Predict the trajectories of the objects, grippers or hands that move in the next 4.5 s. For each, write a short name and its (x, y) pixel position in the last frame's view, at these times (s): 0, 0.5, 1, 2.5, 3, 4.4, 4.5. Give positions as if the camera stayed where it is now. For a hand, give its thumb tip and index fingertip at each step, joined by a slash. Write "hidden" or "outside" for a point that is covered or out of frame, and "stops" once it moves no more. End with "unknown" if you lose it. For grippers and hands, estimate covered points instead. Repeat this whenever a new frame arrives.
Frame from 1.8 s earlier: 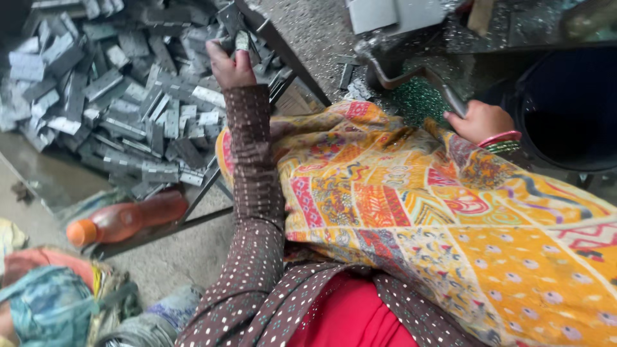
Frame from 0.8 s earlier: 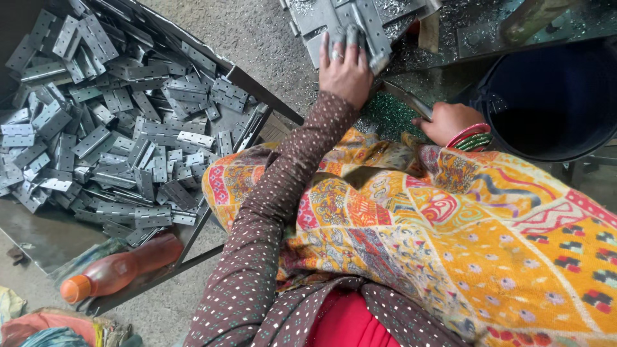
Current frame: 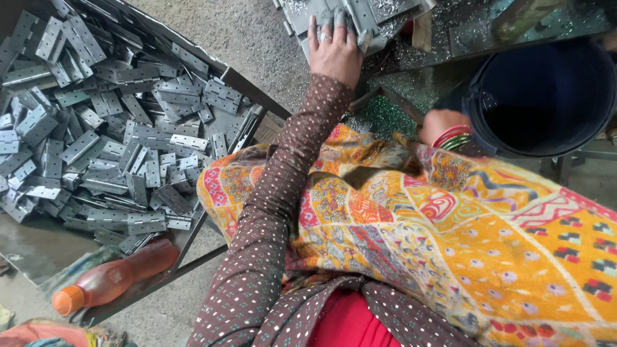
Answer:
steel hinge: (361, 15) (355, 12) (352, 1) hidden hidden hidden hidden
steel hinge: hidden hidden hidden (373, 40) (328, 18) (361, 10) (358, 6)
left hand: (360, 38)/(348, 22) (353, 46)/(342, 21) (350, 26)/(340, 9) (364, 62)/(363, 55) (333, 41)/(318, 18) (358, 26)/(348, 7) (356, 27)/(347, 8)

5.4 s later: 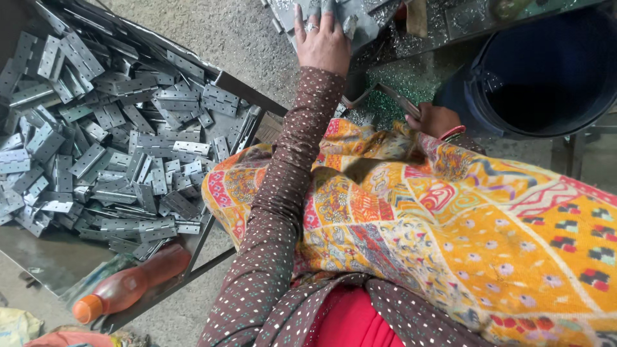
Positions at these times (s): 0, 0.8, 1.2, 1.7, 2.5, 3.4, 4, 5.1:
bent metal lever handle: (397, 98) (395, 98) (399, 83) (399, 84) (396, 89) (392, 103) (396, 96) (393, 102)
steel hinge: hidden hidden hidden (200, 90) (307, 18) (339, 16) (344, 9) (336, 9)
left hand: (343, 32)/(332, 9) (315, 41)/(305, 24) (213, 102)/(195, 104) (216, 94)/(196, 100) (316, 58)/(316, 26) (344, 39)/(334, 27) (343, 27)/(332, 10) (337, 29)/(328, 10)
right hand: (407, 118)/(421, 115) (403, 114)/(420, 114) (406, 106)/(431, 105) (409, 106)/(430, 106) (407, 113)/(424, 110) (402, 115)/(416, 112) (406, 116)/(422, 113) (404, 124)/(418, 122)

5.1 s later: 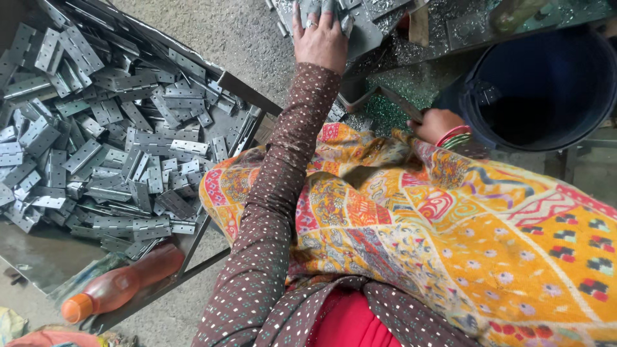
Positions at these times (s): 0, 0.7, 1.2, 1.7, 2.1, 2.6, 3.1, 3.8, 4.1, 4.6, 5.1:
steel hinge: hidden hidden (371, 32) (324, 12) (330, 9) (353, 11) (356, 9) (351, 11) (346, 9) (348, 5) hidden
left hand: (343, 25)/(334, 6) (334, 9)/(332, 4) (356, 43)/(353, 40) (316, 38)/(297, 13) (337, 40)/(319, 17) (359, 28)/(342, 9) (361, 36)/(345, 16) (354, 42)/(340, 21) (353, 24)/(339, 9) (352, 29)/(339, 3) (334, 20)/(333, 14)
right hand: (408, 123)/(421, 121) (410, 118)/(426, 117) (408, 115)/(426, 112) (410, 114)/(429, 113) (412, 115)/(431, 114) (409, 116)/(432, 114) (408, 118)/(423, 115) (405, 122)/(420, 118) (418, 118)/(435, 114) (408, 119)/(424, 118) (408, 116)/(423, 119)

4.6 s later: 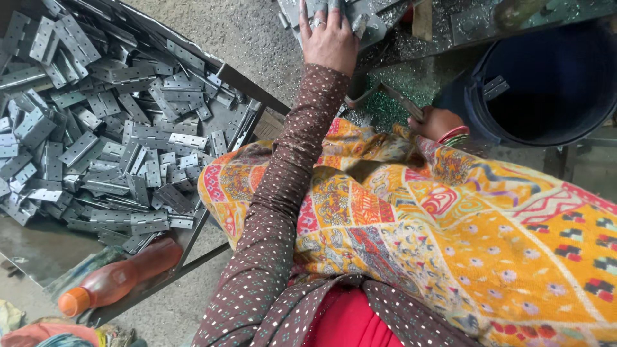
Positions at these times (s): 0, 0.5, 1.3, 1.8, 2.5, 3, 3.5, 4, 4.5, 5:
bent metal lever handle: (400, 98) (394, 98) (400, 85) (404, 82) (396, 90) (397, 92) (400, 92) (401, 92) (397, 103) (397, 94)
steel hinge: hidden hidden (173, 87) (170, 90) (184, 44) (331, 20) (353, 31) (357, 12) (352, 13) (347, 10)
left hand: (353, 29)/(340, 3) (335, 21)/(334, 15) (193, 80)/(163, 90) (190, 94)/(170, 108) (191, 72)/(169, 54) (329, 64)/(309, 24) (361, 70)/(344, 35) (367, 37)/(344, 9) (359, 31)/(337, 5) (349, 25)/(336, 4)
right hand: (407, 120)/(423, 119) (407, 117)/(422, 120) (410, 108)/(432, 108) (412, 105)/(434, 106) (409, 113)/(427, 111) (407, 118)/(426, 116) (409, 115)/(431, 113) (411, 116)/(433, 114) (407, 119)/(424, 118) (416, 121)/(433, 117)

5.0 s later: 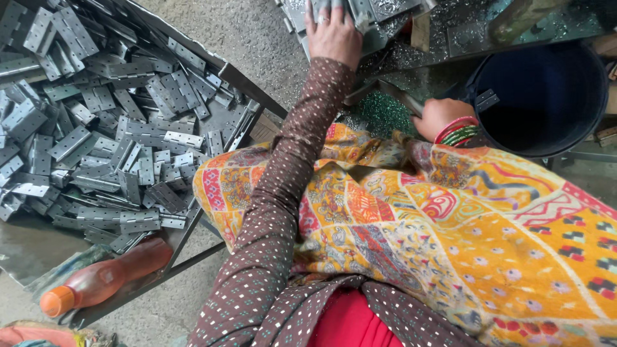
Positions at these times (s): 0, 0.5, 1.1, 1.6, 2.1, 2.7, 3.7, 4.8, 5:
steel hinge: hidden hidden hidden hidden hidden hidden (326, 18) (364, 7) (362, 4)
left hand: (357, 24)/(345, 2) (360, 32)/(348, 4) (348, 22)/outside (351, 24)/(340, 2) (346, 12)/outside (352, 31)/(346, 14) (319, 41)/(296, 9) (368, 31)/(352, 13) (362, 26)/(351, 12)

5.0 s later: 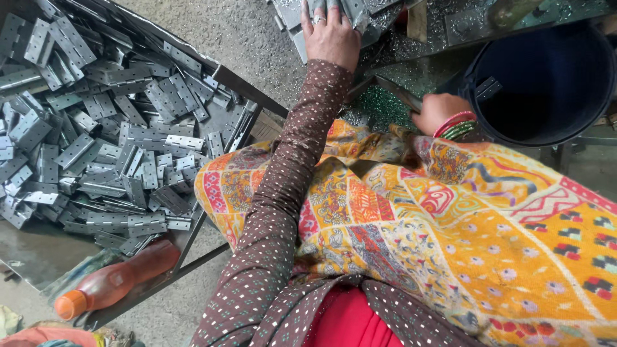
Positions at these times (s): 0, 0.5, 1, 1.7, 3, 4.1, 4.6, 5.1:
steel hinge: hidden hidden hidden hidden hidden (165, 92) (210, 29) (344, 29)
left hand: (352, 29)/(341, 16) (339, 28)/(334, 12) (349, 25)/(336, 12) (351, 34)/(342, 19) unknown
right hand: (413, 116)/(429, 114) (409, 120)/(426, 118) (403, 120)/(418, 120) (406, 121)/(421, 120) (402, 124)/(419, 123) (403, 116)/(423, 116) (401, 115)/(419, 113) (399, 119)/(417, 116)

